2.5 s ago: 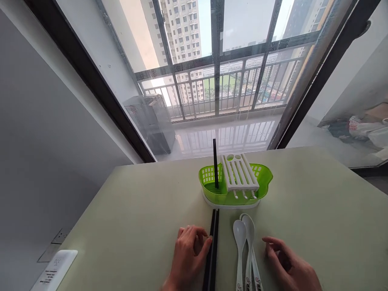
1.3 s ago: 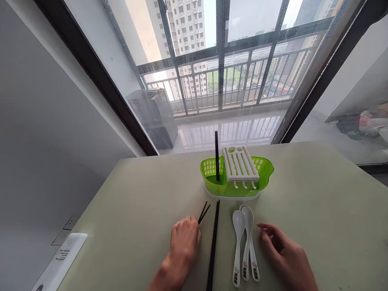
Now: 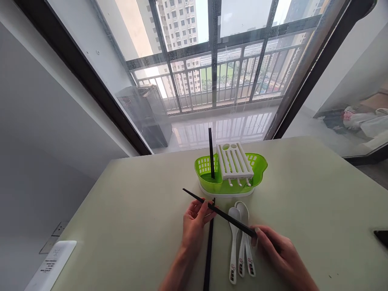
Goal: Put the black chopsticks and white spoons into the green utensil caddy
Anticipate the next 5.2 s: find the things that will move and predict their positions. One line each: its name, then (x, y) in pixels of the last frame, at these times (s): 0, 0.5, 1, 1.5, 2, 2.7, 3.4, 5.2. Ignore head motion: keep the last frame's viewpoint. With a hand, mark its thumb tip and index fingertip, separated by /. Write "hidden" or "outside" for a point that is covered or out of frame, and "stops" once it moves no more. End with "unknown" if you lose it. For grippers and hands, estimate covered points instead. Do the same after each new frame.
pair of black chopsticks: (219, 213) (217, 211) (217, 211) (217, 211) (217, 212) (170, 155) (204, 157) (207, 155)
pair of black chopsticks: (210, 243) (210, 243) (210, 243) (210, 243) (210, 243) (210, 243) (210, 243) (204, 230)
left hand: (208, 203)/(207, 202) (207, 205)/(207, 205) (207, 206)/(206, 205) (206, 206)/(207, 205) (202, 206)/(205, 206) (161, 149)/(159, 149) (209, 146)/(204, 146) (195, 238)/(200, 239)
right hand: (258, 234)/(249, 233) (254, 234)/(248, 228) (255, 233)/(249, 226) (255, 236)/(248, 229) (254, 235)/(250, 232) (253, 235)/(253, 246) (252, 234)/(252, 247) (250, 237)/(250, 246)

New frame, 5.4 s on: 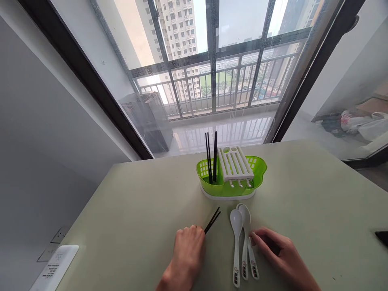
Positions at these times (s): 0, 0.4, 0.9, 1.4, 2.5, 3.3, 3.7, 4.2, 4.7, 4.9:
pair of black chopsticks: (206, 230) (214, 219) (218, 215) (215, 214) (215, 213) (215, 213) (194, 208) (185, 156) (204, 160) (204, 158)
left hand: (197, 238)/(204, 242) (218, 221)/(216, 216) (209, 209)/(210, 206) (210, 211)/(211, 210) (213, 211)/(213, 212) (207, 208)/(209, 210) (184, 203)/(182, 201) (189, 155)/(184, 152) (209, 156)/(204, 154) (209, 154)/(205, 153)
right hand: (253, 238)/(253, 247) (253, 238)/(253, 248) (258, 237)/(247, 228) (254, 237)/(245, 230) (253, 237)/(244, 233) (252, 238)/(245, 230) (253, 237)/(245, 225) stops

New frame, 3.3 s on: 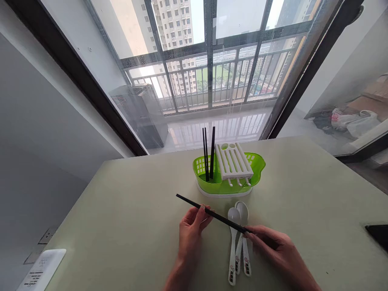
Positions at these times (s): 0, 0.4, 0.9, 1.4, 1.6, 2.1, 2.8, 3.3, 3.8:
pair of black chopsticks: (212, 213) (190, 209) (180, 154) (200, 158) (200, 156) stops
white soup spoon: (233, 238) (233, 238) (233, 238) (233, 238) (233, 238) (233, 238) (233, 238) (233, 238) (225, 241)
left hand: (203, 208)/(205, 210) (178, 204)/(177, 202) (184, 153)/(178, 150) (205, 154)/(200, 152) (206, 151)/(201, 151) (172, 170)/(173, 172) (182, 188)/(184, 192) (185, 192)/(187, 196) (185, 194)/(187, 197)
right hand: (249, 237)/(241, 229) (250, 236)/(242, 223) (250, 234)/(243, 222) (249, 234)/(242, 222) (249, 233)/(242, 222) (250, 231)/(243, 222) (245, 218)/(249, 216) (237, 211)/(240, 215) (226, 211)/(230, 217)

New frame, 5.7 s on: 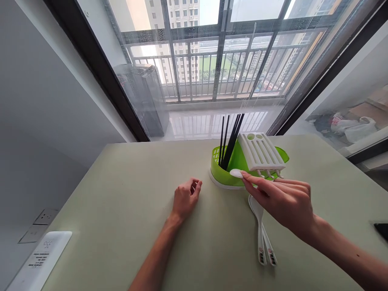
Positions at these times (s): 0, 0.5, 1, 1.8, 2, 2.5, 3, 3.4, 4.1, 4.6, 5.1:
white soup spoon: (237, 174) (238, 174) (223, 148) stops
white soup spoon: (259, 223) (259, 223) (259, 223) (263, 224) (262, 222) (267, 216) (275, 137) (272, 132) (236, 171) (235, 172) (217, 155)
right hand: (247, 181)/(246, 179) (251, 187)/(249, 181) (269, 210)/(262, 206) (260, 199)/(264, 207) (261, 200)/(267, 209) (283, 204)/(282, 207) (293, 139)/(294, 135) (298, 126)/(288, 132) (245, 173)/(243, 178) (242, 176)/(244, 177) (248, 186)/(249, 182)

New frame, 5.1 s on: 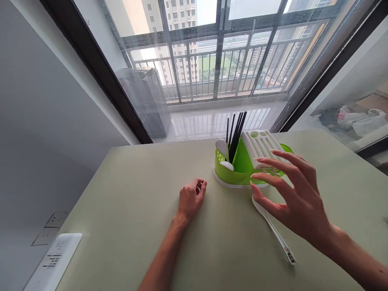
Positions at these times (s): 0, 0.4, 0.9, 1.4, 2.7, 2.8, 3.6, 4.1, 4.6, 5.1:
white soup spoon: (270, 223) (270, 223) (268, 222) (244, 221) (248, 173) (244, 172) (272, 139) stops
green utensil caddy: (252, 160) (252, 160) (252, 160) (252, 160) (252, 160) (252, 160) (252, 160) (255, 159) (282, 148) (294, 145)
right hand: (254, 183)/(255, 179) (284, 202)/(281, 198) (270, 221)/(282, 232) (245, 226)/(255, 241) (241, 170)/(240, 170) (239, 170)/(239, 171) (254, 180)/(250, 172) (262, 164)/(260, 146) (297, 144)/(295, 131) (315, 138)/(314, 126)

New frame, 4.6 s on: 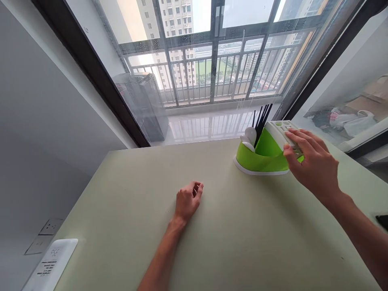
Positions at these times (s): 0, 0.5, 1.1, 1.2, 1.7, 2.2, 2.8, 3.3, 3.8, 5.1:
green utensil caddy: (273, 150) (284, 147) stops
right hand: (286, 146)/(284, 133) (303, 140)/(302, 129) (230, 187)/(222, 183) (220, 188)/(213, 189) (212, 190)/(207, 192) stops

